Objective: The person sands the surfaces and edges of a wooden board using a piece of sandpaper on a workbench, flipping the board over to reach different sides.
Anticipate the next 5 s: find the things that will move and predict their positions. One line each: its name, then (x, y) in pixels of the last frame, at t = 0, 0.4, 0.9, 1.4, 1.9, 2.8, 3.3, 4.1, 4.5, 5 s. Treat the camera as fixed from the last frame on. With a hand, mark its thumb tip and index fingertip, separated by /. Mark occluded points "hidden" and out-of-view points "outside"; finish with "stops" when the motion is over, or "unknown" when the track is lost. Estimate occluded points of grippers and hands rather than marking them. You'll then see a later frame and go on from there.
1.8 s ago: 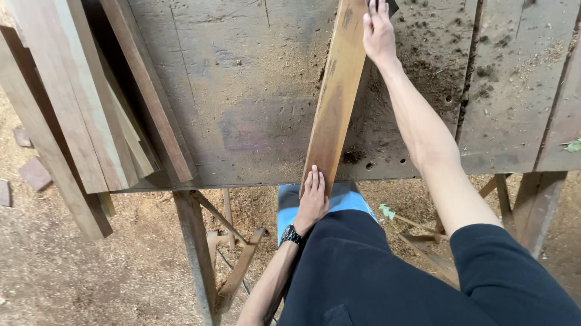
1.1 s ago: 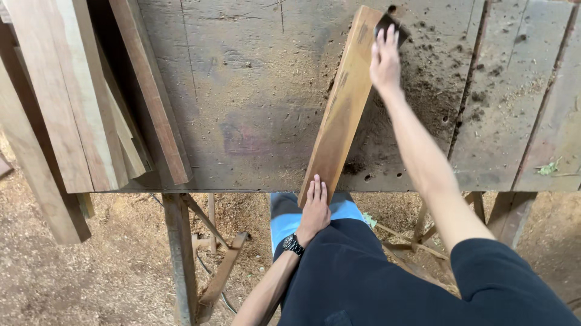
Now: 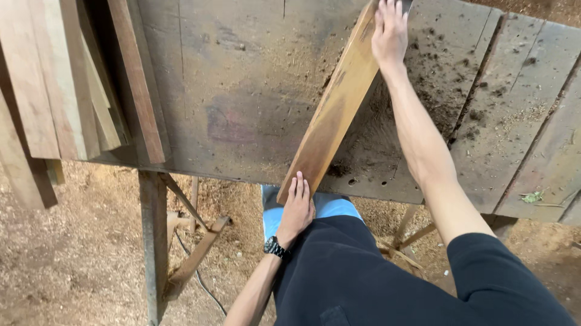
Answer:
golden-brown wooden board: (345, 95) (345, 94) (341, 98) (341, 98) (338, 95) (338, 93) (330, 93) (329, 116) (335, 107) (334, 114)
dark piece of sandpaper: (396, 5) (392, 3) (389, 5) outside outside outside (370, 6) (369, 16) (308, 133) (314, 167)
right hand: (378, 20)/(378, 6) (377, 19)/(377, 5) (373, 10)/(371, 0) (375, 16)/outside (373, 13)/(369, 1) (397, 5)/(386, 6) (386, 18)/(372, 17) (374, 36)/(362, 29) (324, 143)/(308, 135) (310, 180)/(310, 166)

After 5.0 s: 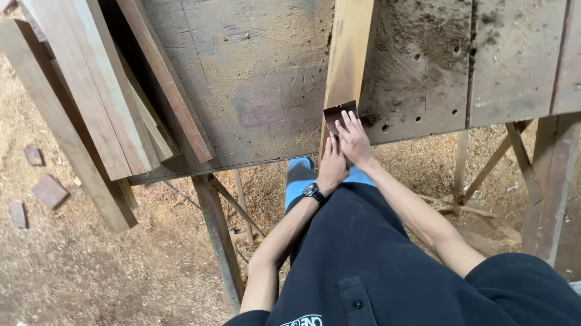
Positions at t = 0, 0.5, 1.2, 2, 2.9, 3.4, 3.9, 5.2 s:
golden-brown wooden board: (346, 63) (350, 70) (334, 46) (314, 62) (332, 51) (349, 65) (345, 73) (346, 50)
dark piece of sandpaper: (341, 118) (341, 109) (403, 115) outside (353, 89) (345, 146) (373, 110) hidden
left hand: (342, 163)/(339, 140) (333, 168)/(322, 148) (332, 139)/(299, 112) (297, 132)/(275, 95) unknown
right hand: (341, 132)/(337, 118) (341, 123)/(338, 111) (404, 92)/(399, 90) (360, 19)/outside (336, 119)/(366, 104) (336, 128)/(367, 123) (374, 81)/(379, 105) outside

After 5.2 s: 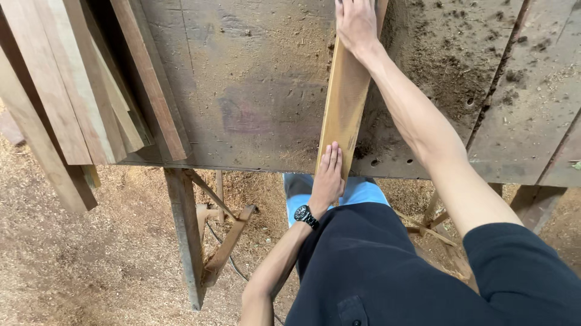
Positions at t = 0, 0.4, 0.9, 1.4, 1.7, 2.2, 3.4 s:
golden-brown wooden board: (350, 86) (347, 76) (348, 95) (356, 80) (353, 84) (347, 93) (344, 106)
dark piece of sandpaper: hidden (340, 107) (353, 1) (360, 42) outside (358, 72) hidden
right hand: (338, 4)/outside (326, 124)/(331, 102) (335, 10)/outside (342, 58)/(350, 36) (352, 2)/outside (342, 88)/(350, 68) unknown

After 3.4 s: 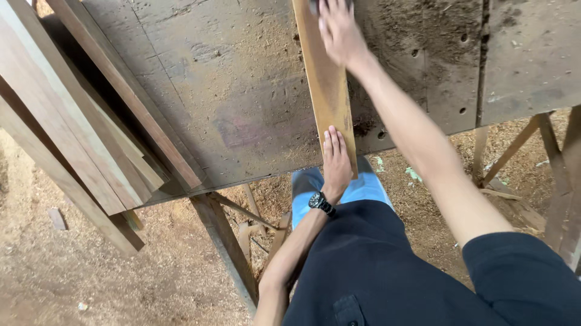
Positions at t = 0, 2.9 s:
golden-brown wooden board: (326, 77) (328, 45)
left hand: (342, 158)/(336, 133) (351, 153)/(343, 122)

